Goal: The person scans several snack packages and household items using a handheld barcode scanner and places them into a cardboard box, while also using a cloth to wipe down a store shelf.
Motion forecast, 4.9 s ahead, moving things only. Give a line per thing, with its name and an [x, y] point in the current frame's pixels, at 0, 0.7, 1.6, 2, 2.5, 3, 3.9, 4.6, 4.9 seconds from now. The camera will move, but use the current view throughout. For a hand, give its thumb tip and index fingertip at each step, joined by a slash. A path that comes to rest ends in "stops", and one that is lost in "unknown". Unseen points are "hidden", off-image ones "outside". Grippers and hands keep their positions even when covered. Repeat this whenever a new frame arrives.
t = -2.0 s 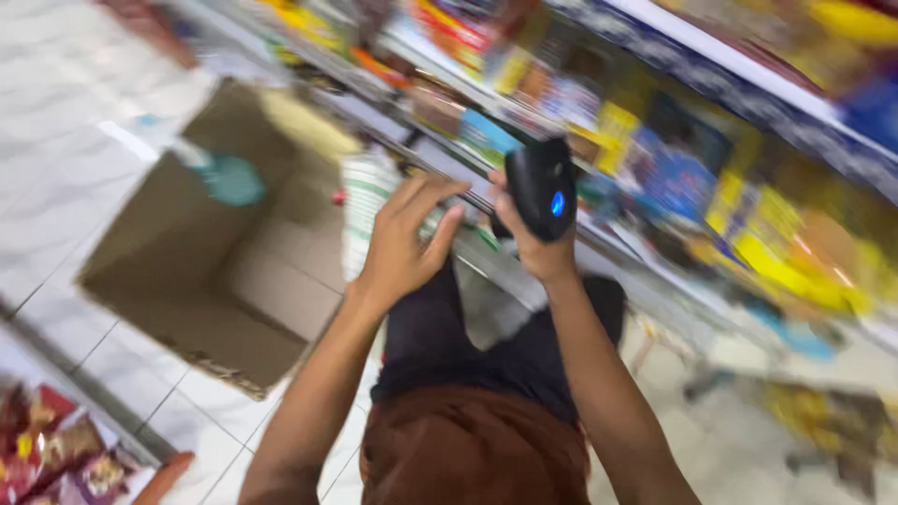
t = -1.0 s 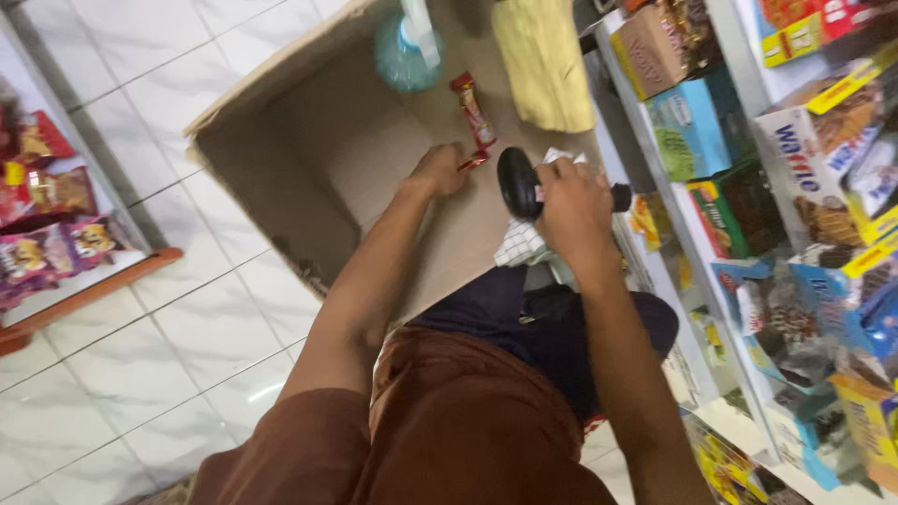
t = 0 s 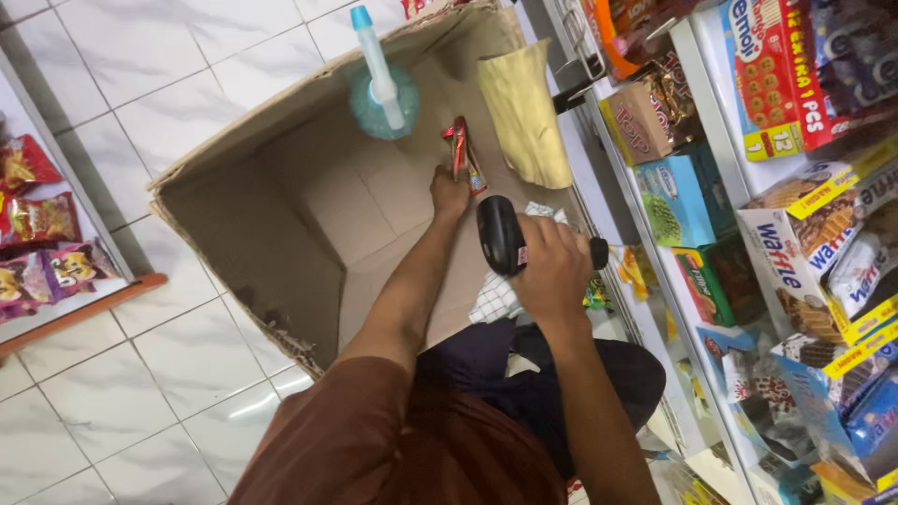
black barcode scanner: [502, 234] [509, 239] [568, 262] [589, 292] [621, 310] [619, 323] [540, 302] [599, 256] [635, 287]
red Beng-Beng snack bar: [459, 149] [457, 153] [457, 203] [493, 211] [542, 246] [572, 280] [454, 239] [426, 216] [487, 241]
red Beng-Beng snack bar: [473, 168] [475, 165] [511, 328] [594, 372] outside outside [575, 423] [533, 386] [618, 454]
left hand: [467, 163]/[452, 171] [476, 172]/[468, 168] [469, 230]/[475, 209] [501, 252]/[496, 228] [545, 275]/[551, 252] [565, 316]/[568, 279] [491, 265]/[472, 207] [465, 234]/[456, 199] [506, 264]/[509, 218]
right hand: [506, 246]/[517, 216] [516, 243]/[527, 215] [531, 263]/[571, 255] [527, 294]/[561, 269] [561, 321]/[607, 282] [559, 331]/[593, 294] [514, 328]/[540, 284] [562, 265]/[578, 256] [593, 281]/[633, 273]

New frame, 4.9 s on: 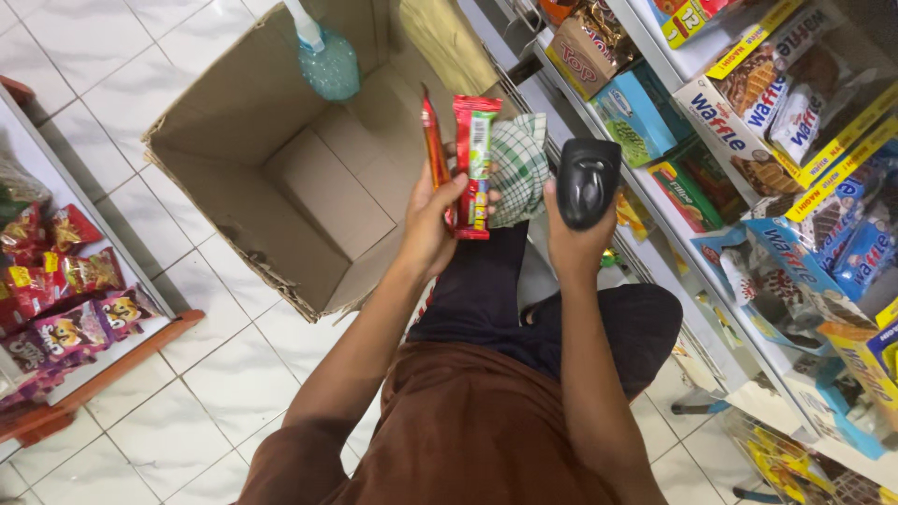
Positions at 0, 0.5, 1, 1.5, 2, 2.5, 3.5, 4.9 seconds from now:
black barcode scanner: [588, 181] [577, 201] [600, 204] [578, 235] [568, 237] [564, 234] [583, 230] [601, 237]
red Beng-Beng snack bar: [435, 151] [496, 176] [472, 154] [467, 136] [481, 141] [483, 144] [523, 191] [530, 187]
red Beng-Beng snack bar: [476, 167] [555, 153] [550, 190] [503, 198] [501, 200] [500, 203] [490, 247] [507, 238]
left hand: [462, 177]/[459, 141] [497, 187]/[533, 164] [500, 188]/[526, 172] [502, 188]/[510, 172] [506, 191]/[512, 174] [505, 192]/[511, 178] [511, 229]/[518, 224] [522, 225]/[538, 210]
right hand: [549, 184]/[585, 170] [527, 208]/[545, 193] [546, 215]/[577, 192] [548, 262]/[568, 230] [539, 260]/[557, 223] [537, 261]/[555, 224] [572, 258]/[583, 215] [570, 263]/[591, 226]

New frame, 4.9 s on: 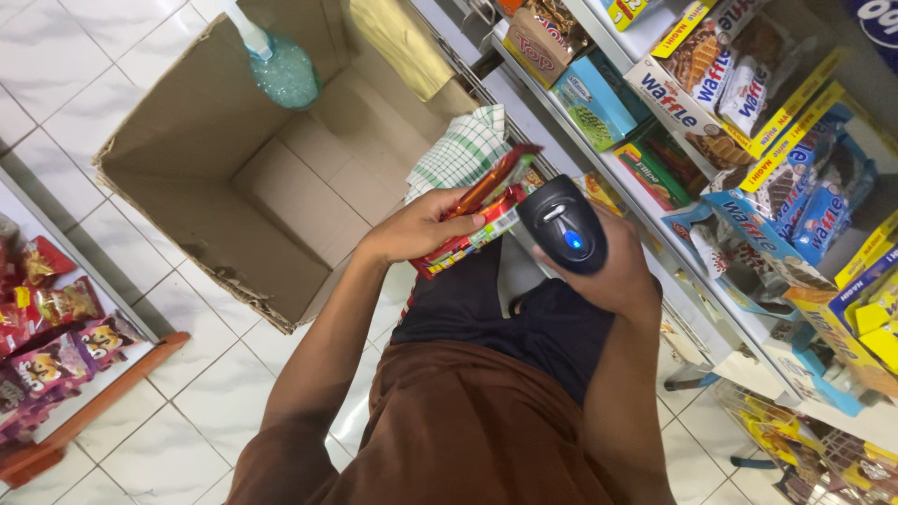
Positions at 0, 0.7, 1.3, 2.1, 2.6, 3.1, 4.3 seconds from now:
black barcode scanner: [564, 226] [696, 233] outside outside outside outside outside
red Beng-Beng snack bar: [491, 182] [547, 172] [753, 363] outside outside outside outside
red Beng-Beng snack bar: [473, 234] [619, 187] [879, 328] outside outside hidden hidden
left hand: [486, 221]/[503, 204] [603, 221]/[602, 185] [858, 339]/[878, 333] outside outside outside outside
right hand: [536, 255]/[554, 216] [641, 233]/[667, 212] [893, 383]/outside outside outside outside outside

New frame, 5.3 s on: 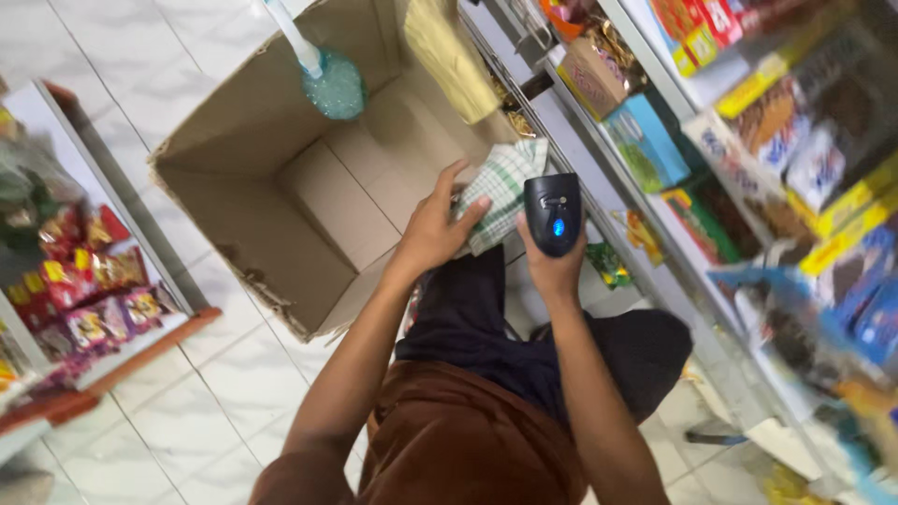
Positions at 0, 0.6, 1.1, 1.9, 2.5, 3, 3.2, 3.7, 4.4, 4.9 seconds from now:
black barcode scanner: [553, 213] [482, 163] [379, 112] [518, 63] [514, 61] outside outside [267, 71] [243, 20] [309, 173]
green and white checkered cloth: [498, 191] [351, 111] [213, 74] [329, 4] [417, 48] [386, 35] [342, 64] [153, 224] [41, 147] [90, 155]
yellow cloth: [449, 62] [449, 62] [438, 23] [451, 18] [445, 15] outside outside [159, 102] [101, 52] [189, 120]
blue spray bottle: [334, 84] [334, 84] [338, 74] [343, 90] [344, 94] [330, 65] [324, 68] [324, 68] [291, 19] [394, 134]
large empty cardboard box: [330, 171] [330, 171] [345, 136] [343, 136] [337, 127] [293, 64] [249, 50] [249, 50] [227, 23] [251, 22]
left hand: [485, 205]/[463, 161] [385, 151]/[394, 136] [272, 101]/[274, 73] [339, 27]/[346, 20] [415, 29]/[419, 33] outside [367, 39]/outside [138, 138]/[163, 132] [75, 48]/[89, 33] [176, 94]/[215, 92]
right hand: [519, 218]/[548, 198] [437, 178]/[465, 169] [338, 144]/[368, 130] [486, 78]/[495, 89] [491, 57]/[494, 69] outside [451, 44]/[446, 12] [234, 124]/[253, 84] [222, 48]/[268, 31] [236, 180]/[330, 184]

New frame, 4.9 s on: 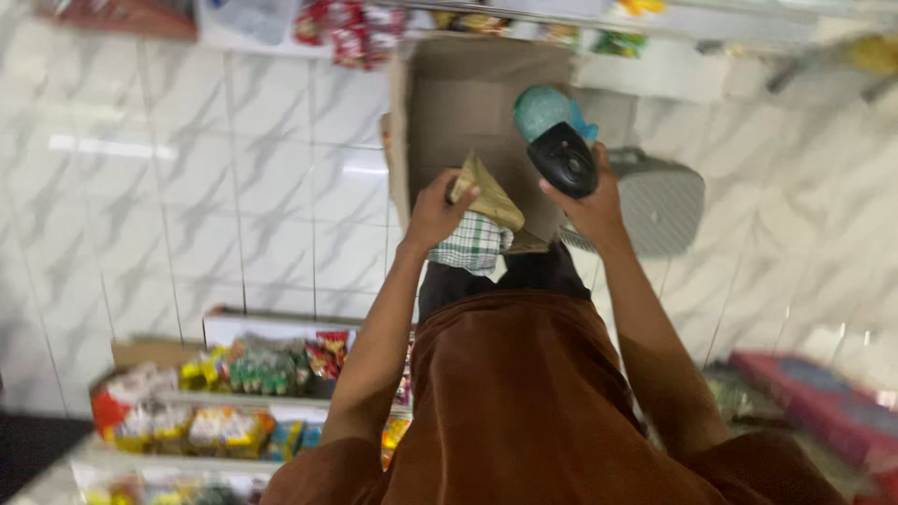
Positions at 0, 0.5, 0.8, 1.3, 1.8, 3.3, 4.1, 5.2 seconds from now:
black barcode scanner: [563, 159] [572, 169] [572, 149] [678, 193] [887, 326] [829, 218] [579, 171] [459, 162]
green and white checkered cloth: [470, 241] [526, 252] [533, 253] [589, 276] [833, 319] [833, 224] [531, 198] [447, 147]
yellow cloth: [485, 194] [542, 213] [541, 207] [618, 225] [896, 283] [830, 183] [510, 161] hidden
blue spray bottle: [544, 114] [592, 170] [588, 152] [699, 197] hidden [848, 210] [561, 168] [478, 148]
large empty cardboard box: [480, 133] [468, 143] [461, 133] [551, 137] [781, 184] [752, 153] stops
left hand: [475, 189]/[469, 177] [537, 206]/[523, 196] [532, 203]/[520, 193] [611, 223]/[608, 204] outside [830, 184]/[817, 186] [505, 168]/[504, 170] [464, 182]/[457, 167]
right hand: [543, 188]/[569, 155] [553, 184]/[564, 194] [553, 173]/[569, 166] [654, 213]/[683, 205] [863, 312]/[874, 318] [833, 225]/[841, 215] [571, 188]/[579, 182] [456, 175]/[456, 175]

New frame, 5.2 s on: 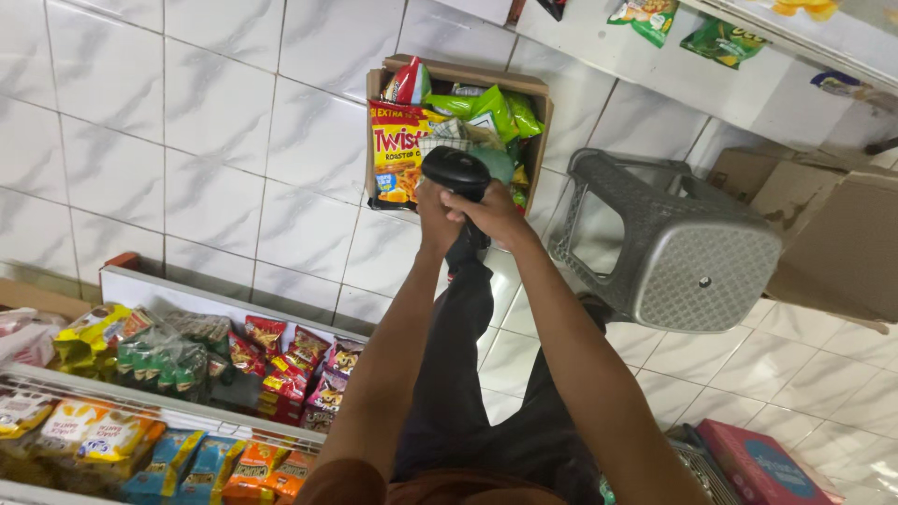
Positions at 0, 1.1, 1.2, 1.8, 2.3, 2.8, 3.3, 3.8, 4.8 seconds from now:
black barcode scanner: [456, 174] [452, 104] [447, 111] [446, 110] [461, 116] [655, 166] [889, 284] outside [582, 134]
green and white checkered cloth: [443, 147] [436, 174] [436, 174] [435, 185] [444, 205] [588, 321] [823, 426] [839, 444] [572, 317]
yellow cloth: hidden hidden [478, 136] [483, 139] [500, 154] [688, 241] outside outside [656, 187]
blue spray bottle: [490, 161] [474, 176] [474, 176] [479, 177] [489, 195] [647, 299] [865, 394] [885, 409] [645, 263]
small cardboard box of snack bags: [457, 137] [457, 137] [457, 137] [455, 142] [465, 163] [635, 240] [852, 344] [864, 363] [602, 223]
left hand: [457, 203]/[451, 179] [419, 182]/[404, 178] [407, 193]/[403, 196] [441, 198]/[439, 196] [452, 240]/[450, 228] [555, 336]/[553, 317] [763, 426]/[754, 407] [788, 434]/[767, 413] [566, 335]/[555, 309]
right hand: [445, 200]/[447, 197] [468, 113]/[482, 93] [507, 134]/[520, 125] [518, 177]/[526, 158] [547, 214]/[545, 197] [719, 347]/[713, 330] outside outside [735, 289]/[718, 275]

